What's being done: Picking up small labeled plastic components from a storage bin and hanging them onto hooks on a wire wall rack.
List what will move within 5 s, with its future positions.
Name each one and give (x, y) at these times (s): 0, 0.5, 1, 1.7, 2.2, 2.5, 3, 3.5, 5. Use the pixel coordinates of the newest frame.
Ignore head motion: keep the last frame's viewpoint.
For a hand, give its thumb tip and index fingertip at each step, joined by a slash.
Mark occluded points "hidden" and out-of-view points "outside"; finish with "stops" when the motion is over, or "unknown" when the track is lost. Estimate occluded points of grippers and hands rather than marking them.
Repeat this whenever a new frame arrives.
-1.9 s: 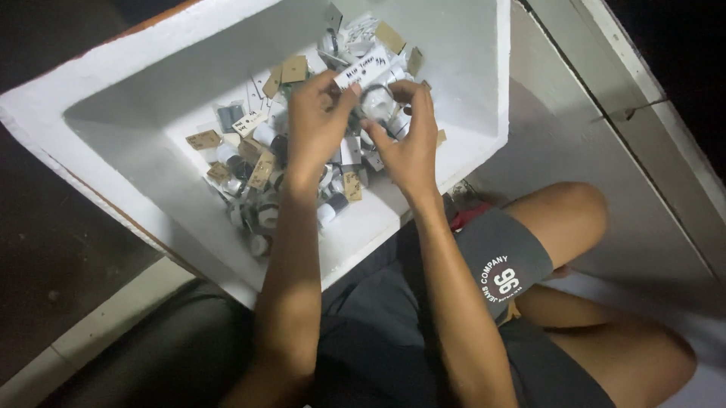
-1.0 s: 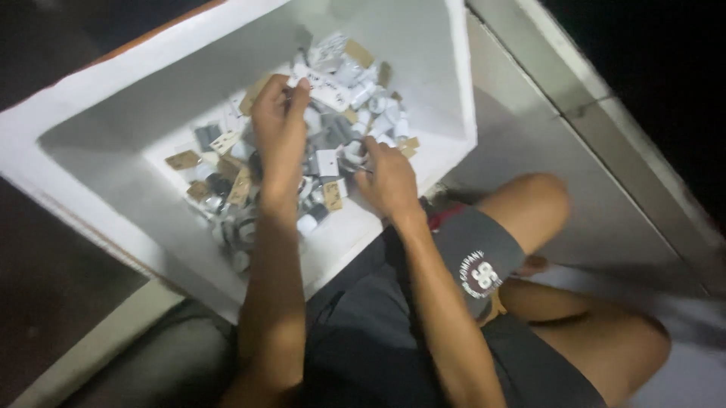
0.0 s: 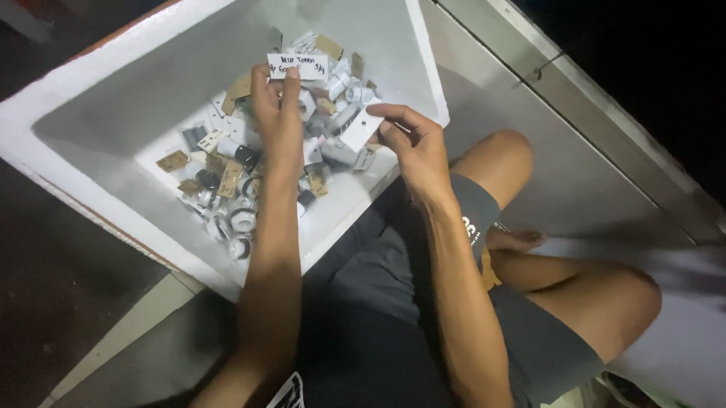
bagged white tank fitting with white 3/4 label: (299, 86) (309, 78) (336, 87) (343, 91) hidden hidden hidden (296, 146) (296, 146)
bagged white tank fitting with white 1-inch label: (349, 138) (361, 134) (358, 131) (362, 138) (372, 144) (394, 161) (477, 176) outside outside
left hand: (291, 75)/(285, 67) (307, 79)/(266, 36) (352, 102)/(348, 112) (368, 112)/(360, 119) (335, 129)/(325, 138) (386, 152)/(386, 137) (454, 148)/(454, 127) outside outside
right hand: (384, 131)/(372, 114) (382, 116)/(379, 114) (418, 100)/(386, 101) (379, 125)/(380, 115) (386, 130)/(388, 120) (411, 149)/(408, 140) (508, 172)/(508, 160) outside outside

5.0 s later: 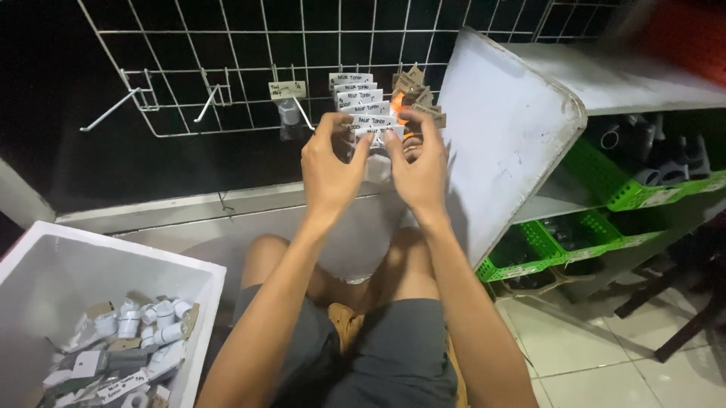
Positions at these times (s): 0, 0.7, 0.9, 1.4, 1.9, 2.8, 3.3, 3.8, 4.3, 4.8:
bagged white tank fitting with white 3/4 label: (128, 394) (128, 394) (128, 394) (128, 394) (129, 405) (60, 392) (50, 391) (61, 380) (102, 318) (158, 199)
bagged white tank fitting with white 1-inch label: (377, 153) (316, 180) stops
left hand: (372, 137)/(353, 120) (239, 215)/(219, 197) (160, 267)/(138, 255) outside outside outside (3, 392)/(6, 406) (35, 375)/(35, 376) (88, 315)/(87, 313) (138, 197)/(139, 188)
right hand: (390, 135)/(400, 117) (241, 208)/(241, 184) (187, 256)/(182, 237) (41, 363)/(32, 348) (109, 395)/(108, 382) (34, 383)/(37, 385) (20, 388)/(30, 384) (46, 363)/(34, 354) (91, 308)/(85, 301) (172, 187)/(159, 173)

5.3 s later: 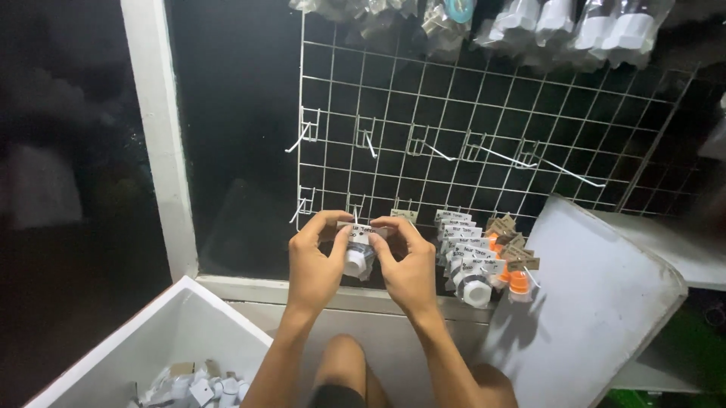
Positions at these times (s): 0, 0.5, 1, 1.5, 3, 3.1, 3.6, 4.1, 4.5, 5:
bagged white tank fitting with white 3/4 label: (358, 249) (355, 244) (356, 243) (358, 245) (351, 220) (352, 227) (352, 227) hidden hidden hidden
left hand: (350, 232)/(355, 219) (344, 227)/(351, 218) (351, 226)/(357, 217) (351, 228)/(357, 219) (344, 263)/(346, 232) (338, 274)/(339, 241) (271, 338)/(256, 301) outside/(151, 397) outside outside
right hand: (370, 238)/(369, 226) (367, 233)/(366, 221) (371, 231)/(369, 219) (371, 234)/(371, 220) (344, 254)/(352, 231) (343, 265)/(346, 239) (298, 331)/(298, 303) (223, 397)/(218, 371) outside outside

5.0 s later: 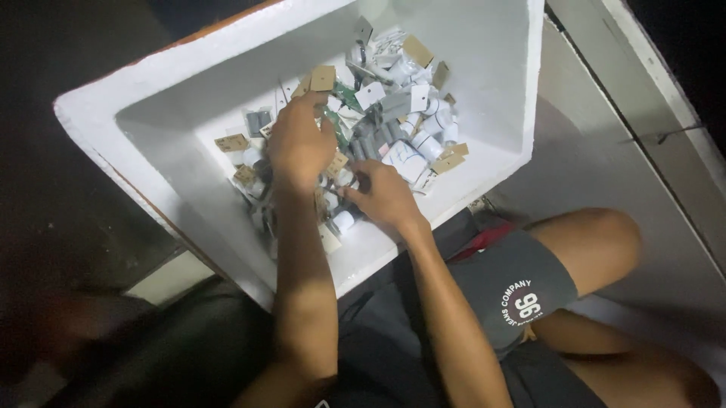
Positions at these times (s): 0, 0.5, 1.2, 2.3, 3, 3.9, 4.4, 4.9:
bagged white tank fitting with white 3/4 label: hidden hidden (366, 143) (328, 88) (331, 86) (355, 105) (473, 193) outside
left hand: (321, 123)/(322, 106) (317, 116)/(318, 107) (362, 148)/(365, 132) (318, 74)/(321, 75) (320, 65)/(328, 88) (343, 84)/(349, 102) (486, 175)/(467, 182) outside
right hand: (343, 191)/(352, 171) (357, 162)/(356, 141) (378, 135)/(386, 113) (324, 184)/(322, 167) (381, 166)/(381, 137) (378, 166)/(382, 136) (486, 185)/(496, 179) outside

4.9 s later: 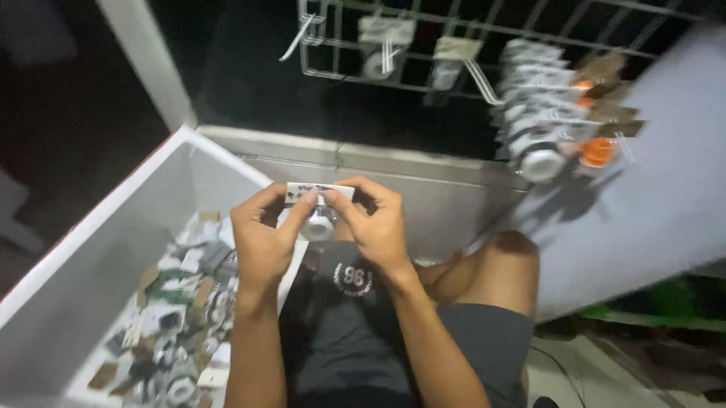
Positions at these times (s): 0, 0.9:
bagged white tank fitting with white 3/4 label: (319, 210) (544, 217)
left hand: (318, 196)/(314, 195) (526, 193)/(535, 189)
right hand: (324, 196)/(326, 192) (599, 204)/(594, 187)

